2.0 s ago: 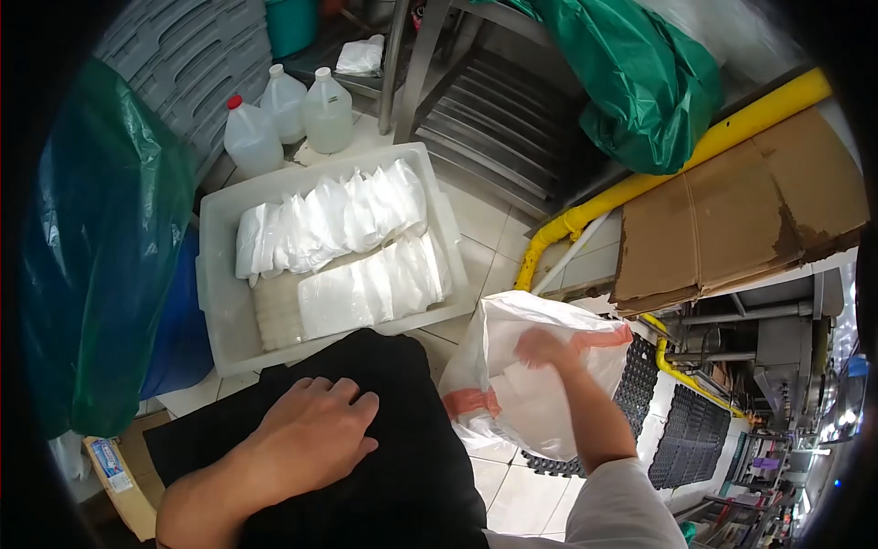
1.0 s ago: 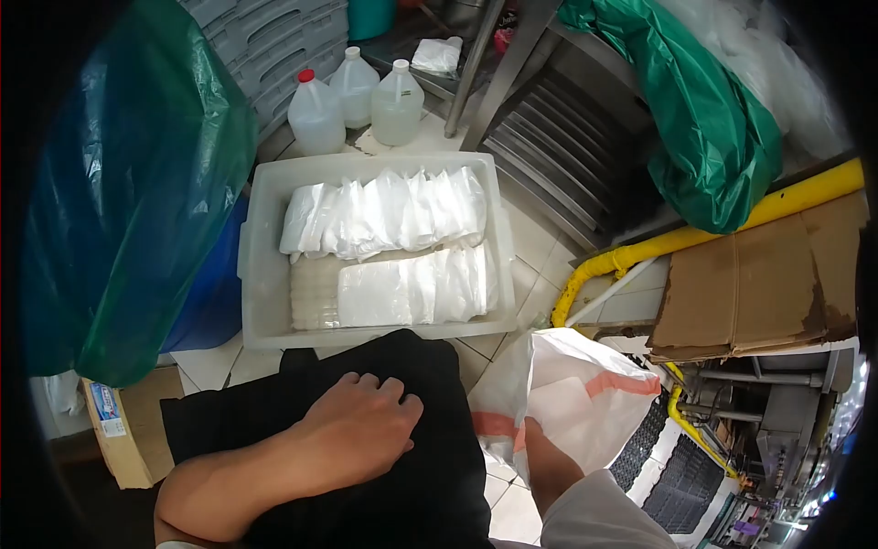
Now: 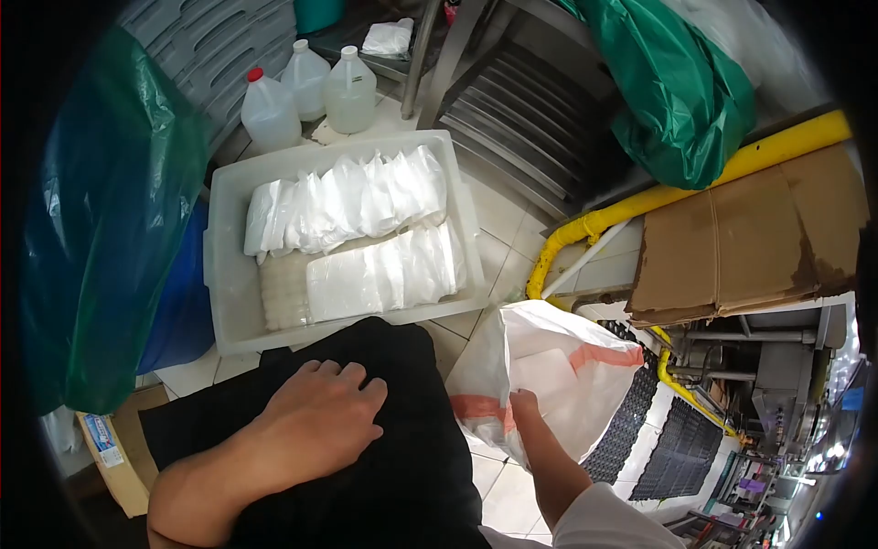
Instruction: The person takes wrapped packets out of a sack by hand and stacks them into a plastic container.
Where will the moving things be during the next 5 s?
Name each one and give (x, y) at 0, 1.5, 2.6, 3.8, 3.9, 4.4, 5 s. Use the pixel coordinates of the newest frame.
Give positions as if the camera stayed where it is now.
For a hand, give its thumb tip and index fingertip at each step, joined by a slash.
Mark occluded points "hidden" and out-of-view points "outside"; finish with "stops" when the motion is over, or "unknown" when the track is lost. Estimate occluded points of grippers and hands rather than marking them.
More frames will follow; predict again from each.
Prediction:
white plastic-wrapped packet: hidden (293, 252) (326, 287) hidden hidden hidden hidden
white plastic-wrapped packet: hidden hidden hidden (272, 272) (277, 285) (304, 293) (315, 289)
left hand: (369, 433)/(368, 394) (379, 442)/(366, 413) (383, 432)/(373, 402) (362, 458)/(359, 439) (359, 467)/(351, 434) (360, 471)/(350, 428) (347, 459)/(335, 422)
right hand: (501, 393)/(507, 393) (318, 252)/(327, 237) (508, 387)/(509, 386) (301, 256)/(300, 260) (310, 266)/(310, 274) (328, 281)/(343, 291) (350, 281)/(360, 281)

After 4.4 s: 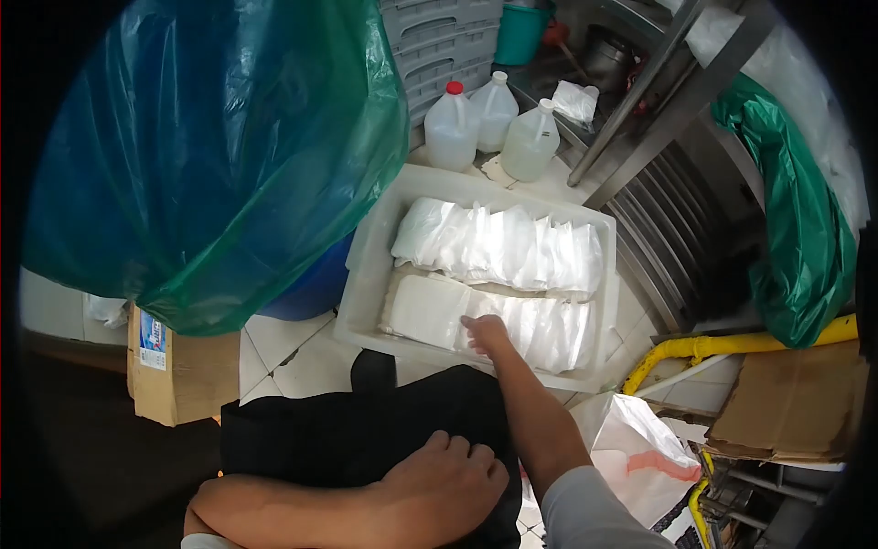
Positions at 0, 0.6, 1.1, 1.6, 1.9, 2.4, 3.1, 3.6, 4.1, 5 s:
white plastic-wrapped packet: (435, 313) (444, 313) (436, 312) (452, 316) (460, 317) (460, 315) (498, 321) (476, 299) (472, 299) (476, 305)
left hand: (483, 506)/(490, 468) (466, 491)/(470, 457) (464, 489)/(469, 457) (469, 488)/(472, 455) (469, 477)/(471, 458) (467, 484)/(471, 453) (490, 443)/(485, 412) (475, 340)/(457, 319) (496, 332)/(478, 317) (469, 326)/(470, 326)
right hand: (463, 312)/(471, 327) (481, 321)/(489, 323) (465, 314)/(480, 322) (478, 320)/(487, 324) (495, 320)/(503, 326) (493, 324)/(501, 328) (526, 318)/(532, 324) (473, 301)/(478, 306) (483, 308)/(488, 315) (529, 330)/(531, 334)

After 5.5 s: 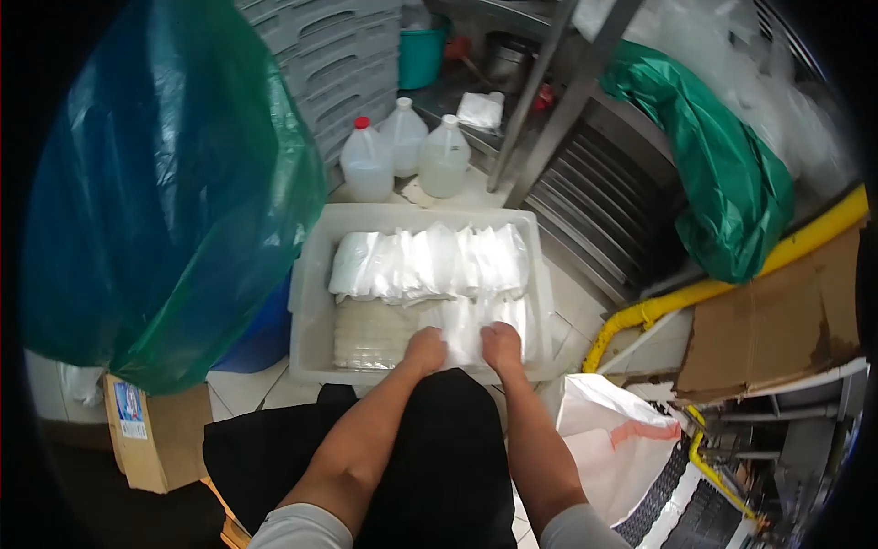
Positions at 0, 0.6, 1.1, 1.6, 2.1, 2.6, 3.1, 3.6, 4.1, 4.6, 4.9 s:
white plastic-wrapped packet: hidden hidden hidden hidden hidden (577, 460) (504, 341) (406, 333) (425, 331) stops
left hand: (442, 340)/(439, 338) (443, 340)/(430, 326) (455, 370)/(459, 327) (457, 461)/(465, 416) (451, 457)/(458, 418) (460, 460)/(468, 418) (459, 494)/(448, 470) (444, 497)/(439, 469) (448, 490)/(458, 454) (442, 482)/(452, 442) unknown
right hand: (484, 325)/(487, 334) (578, 422)/(578, 424) (560, 471)/(561, 468) (586, 437)/(593, 439) (561, 471)/(562, 472) (599, 470)/(602, 477) (554, 345)/(556, 358) (402, 333)/(410, 340) (459, 358)/(467, 361) (566, 464)/(567, 463) (561, 468)/(562, 466)

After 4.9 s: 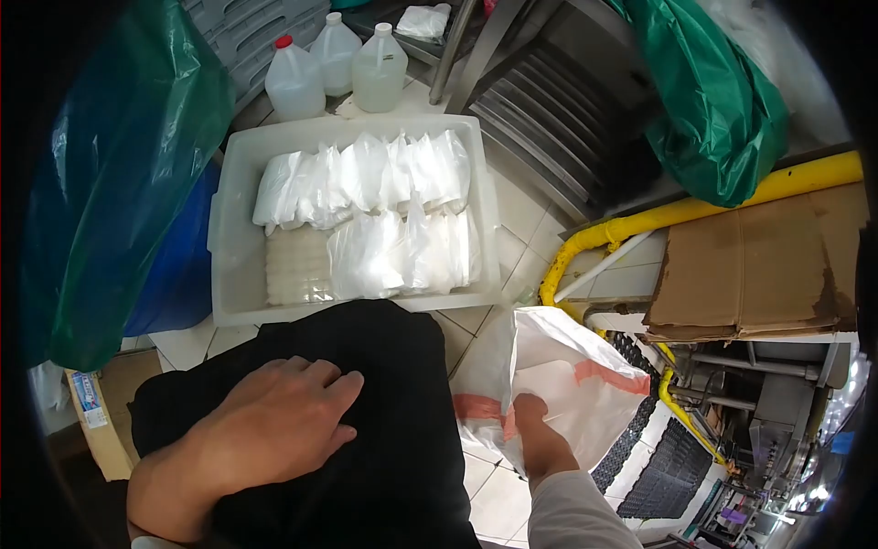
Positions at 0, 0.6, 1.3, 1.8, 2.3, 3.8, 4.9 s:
white woven sack with red stripe: (549, 387) (549, 387) (549, 387) (549, 387) (549, 387) (562, 417) (610, 420)
white plastic-wrapped packet: hidden (550, 400) (365, 240) (296, 267) stops
right hand: (522, 404)/(523, 401) (579, 390)/(580, 397) (382, 237)/(400, 264) (353, 241)/(357, 251) (537, 366)/(542, 372) (475, 420)/(480, 420) (550, 394)/(548, 392)

